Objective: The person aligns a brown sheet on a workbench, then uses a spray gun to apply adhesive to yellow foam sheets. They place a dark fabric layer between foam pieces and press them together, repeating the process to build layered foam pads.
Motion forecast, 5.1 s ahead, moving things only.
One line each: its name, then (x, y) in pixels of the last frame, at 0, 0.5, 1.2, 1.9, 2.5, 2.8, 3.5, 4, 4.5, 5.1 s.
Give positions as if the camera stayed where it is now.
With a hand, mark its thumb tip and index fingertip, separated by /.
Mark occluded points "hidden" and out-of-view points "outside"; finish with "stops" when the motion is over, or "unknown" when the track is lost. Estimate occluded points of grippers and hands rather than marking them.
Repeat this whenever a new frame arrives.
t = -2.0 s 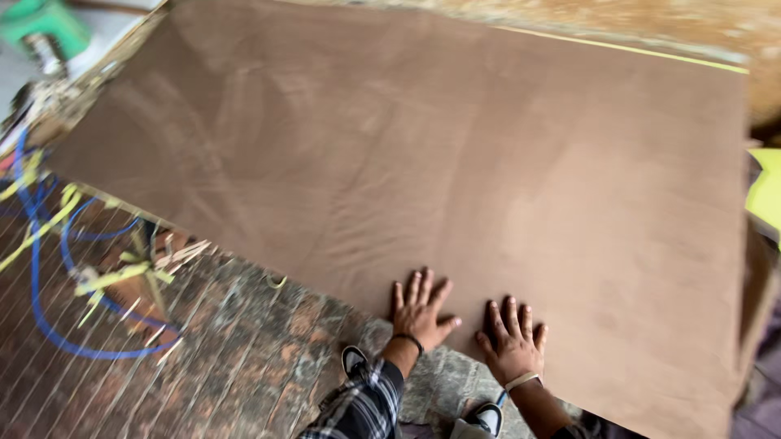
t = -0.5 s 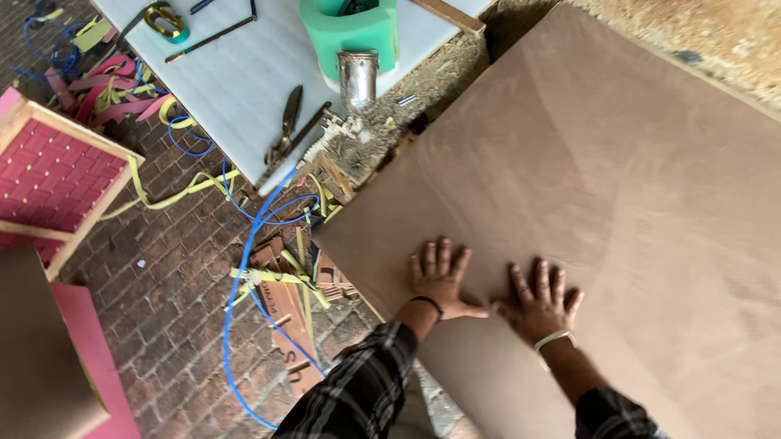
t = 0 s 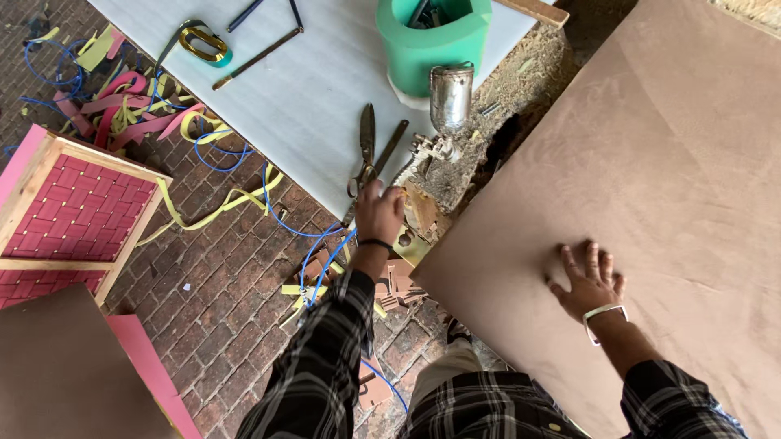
long steel saw blade: (381, 163) (382, 170) (500, 245) outside outside outside outside outside outside outside
left hand: (401, 199)/(398, 193) (363, 203)/(351, 199) (504, 266)/(494, 255) outside outside outside outside outside outside outside
right hand: (549, 285)/(563, 247) (519, 308)/(532, 262) (554, 359)/(560, 327) outside outside outside outside outside outside outside

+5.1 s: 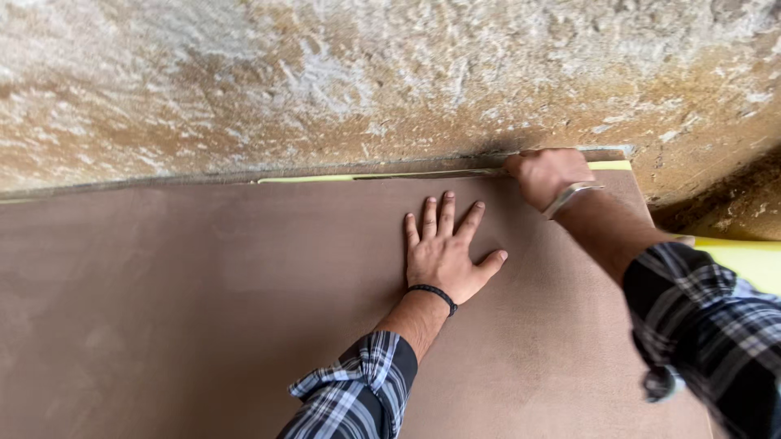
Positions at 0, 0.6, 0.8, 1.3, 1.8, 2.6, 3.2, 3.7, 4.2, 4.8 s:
long steel saw blade: (442, 174) (613, 170) (562, 172) (661, 176) (545, 174) (579, 300) outside outside outside outside
long yellow foam strip: (439, 173) (439, 173) (439, 173) (439, 173) (439, 173) (529, 216) (479, 392) outside outside outside
left hand: (500, 257)/(476, 203) (499, 260)/(476, 206) (498, 261)/(477, 208) (495, 261)/(475, 207) (497, 261)/(476, 207) (499, 263)/(479, 203) outside outside outside outside
right hand: (533, 181)/(531, 175) (720, 181)/(702, 167) (684, 182)/(670, 175) (771, 184)/(754, 172) (631, 180)/(623, 157) (692, 368)/(701, 345) outside outside outside outside

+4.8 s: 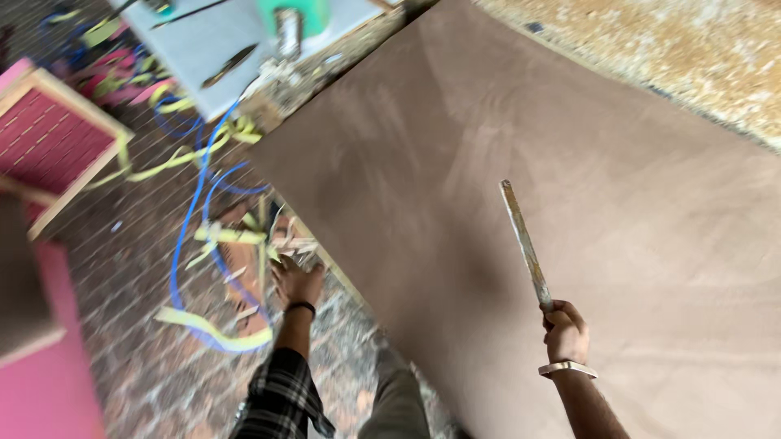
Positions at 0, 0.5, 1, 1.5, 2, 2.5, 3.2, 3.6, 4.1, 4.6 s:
long steel saw blade: (528, 251) (563, 132) (548, 53) (520, 37) (538, 51) (595, 87) (639, 121) (676, 149) (673, 148) (603, 176)
left hand: (320, 264)/(276, 252) (499, 137)/(500, 107) (524, 68)/(512, 40) (524, 70)/(511, 42) (523, 71)/(511, 44) (521, 73)/(509, 46) (515, 74)/(505, 46) (513, 76)/(503, 47) (513, 76)/(504, 48) (579, 101)/(587, 96)
right hand: (552, 311)/(540, 304) (586, 170)/(590, 169) (581, 73)/(583, 74) (547, 53)/(548, 55) (573, 72)/(568, 67) (632, 102)/(621, 96) (697, 140)/(686, 138) (733, 172)/(730, 162) (720, 172)/(711, 173) (654, 201)/(667, 187)

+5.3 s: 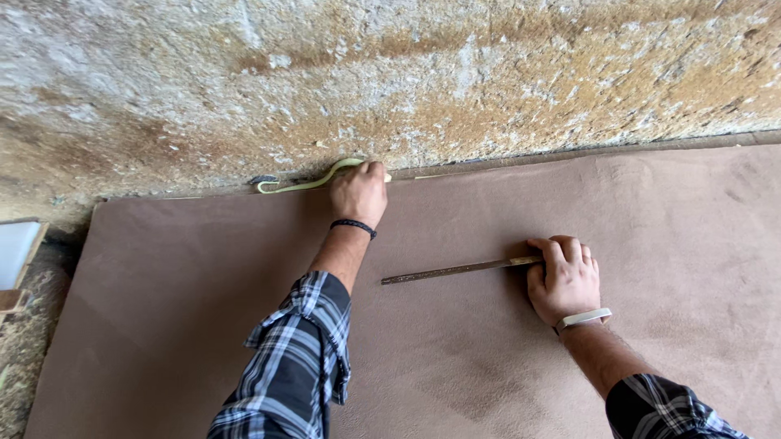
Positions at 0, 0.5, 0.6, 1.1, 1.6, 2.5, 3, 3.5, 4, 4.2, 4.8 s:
long steel saw blade: (464, 270) (458, 239) (452, 238) outside outside outside outside hidden outside outside outside
brown fabric sheet with yellow foam backing: (451, 317) (451, 317) (451, 317) (451, 317) (451, 317) outside outside outside outside outside outside
short thin yellow foam strip: (322, 180) (310, 275) (347, 337) outside outside hidden hidden hidden hidden hidden hidden
left hand: (378, 170)/(375, 168) (339, 380)/(332, 375) outside outside outside outside outside outside outside outside outside
right hand: (539, 268)/(536, 240) (525, 249)/(526, 223) (516, 240)/(514, 220) outside outside outside outside outside outside outside outside

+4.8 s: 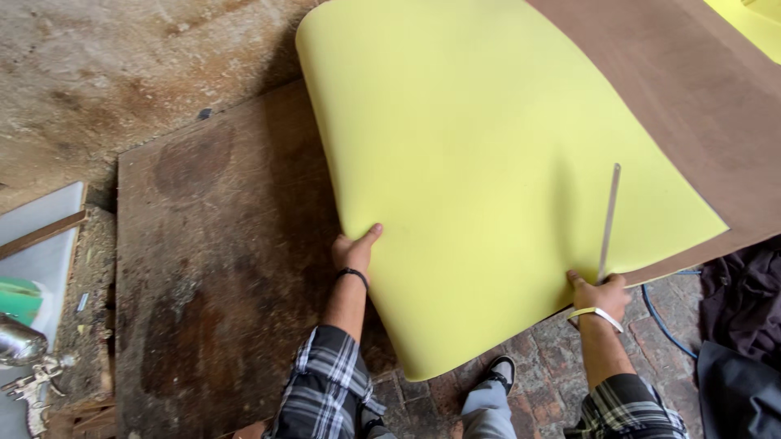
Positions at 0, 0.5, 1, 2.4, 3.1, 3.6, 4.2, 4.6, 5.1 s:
long steel saw blade: (609, 224) (373, 316) (353, 336) (88, 365) outside hidden hidden hidden hidden
brown fabric sheet with yellow foam backing: (512, 171) (330, 248) (329, 238) (150, 266) (150, 266) (150, 266) (150, 266) (419, 203) (407, 206)
left hand: (379, 226)/(368, 229) (172, 322)/(157, 326) (165, 323)/(132, 333) (211, 358)/(163, 351) (212, 367)/(183, 355) (274, 359)/(247, 330) (509, 330)/(490, 283) (515, 310)/(490, 264) (326, 342)/(321, 351)
right hand: (568, 274)/(604, 281) (363, 366)/(394, 365) (346, 384)/(376, 378) (113, 419)/(115, 409) (266, 318)/(272, 313) (479, 343)/(483, 333) (626, 345)/(633, 338) (578, 291)/(572, 294) (569, 258)/(578, 245)

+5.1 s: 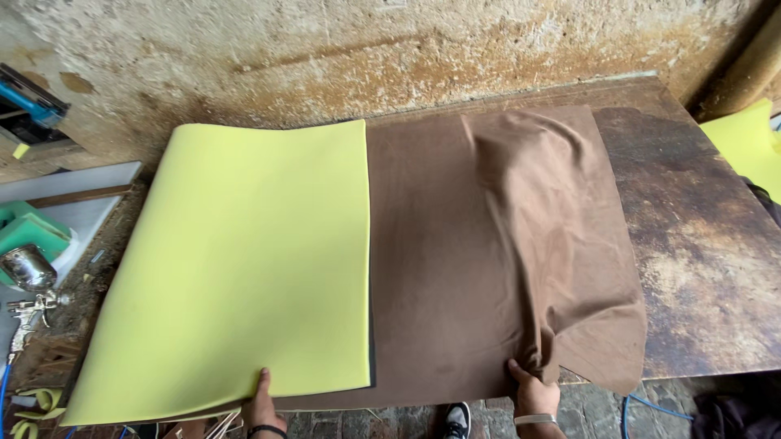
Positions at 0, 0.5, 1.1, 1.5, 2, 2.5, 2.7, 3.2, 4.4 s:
brown fabric sheet with yellow foam backing: (360, 262) (364, 259) (360, 262) (352, 262) (341, 263) (301, 263) (301, 268) (298, 223) (298, 223)
yellow foam offcut sheet: (747, 146) (747, 146) (747, 146) (747, 146) (747, 146) (747, 146) (747, 146) (747, 146) outside
left hand: (266, 363)/(263, 372) (257, 354)/(261, 351) (261, 367)/(254, 377) (277, 378)/(235, 379) (408, 321)/(392, 311) (320, 306)/(313, 313) (340, 319)/(313, 303) (556, 329)/(550, 298) (770, 311)/(746, 297)
right hand: (511, 357)/(529, 348) (498, 359)/(514, 355) (493, 356)/(508, 347) (570, 331)/(627, 321) (521, 303)/(523, 275) (433, 340)/(428, 321) (473, 364)/(473, 347) (629, 382)/(622, 374) outside

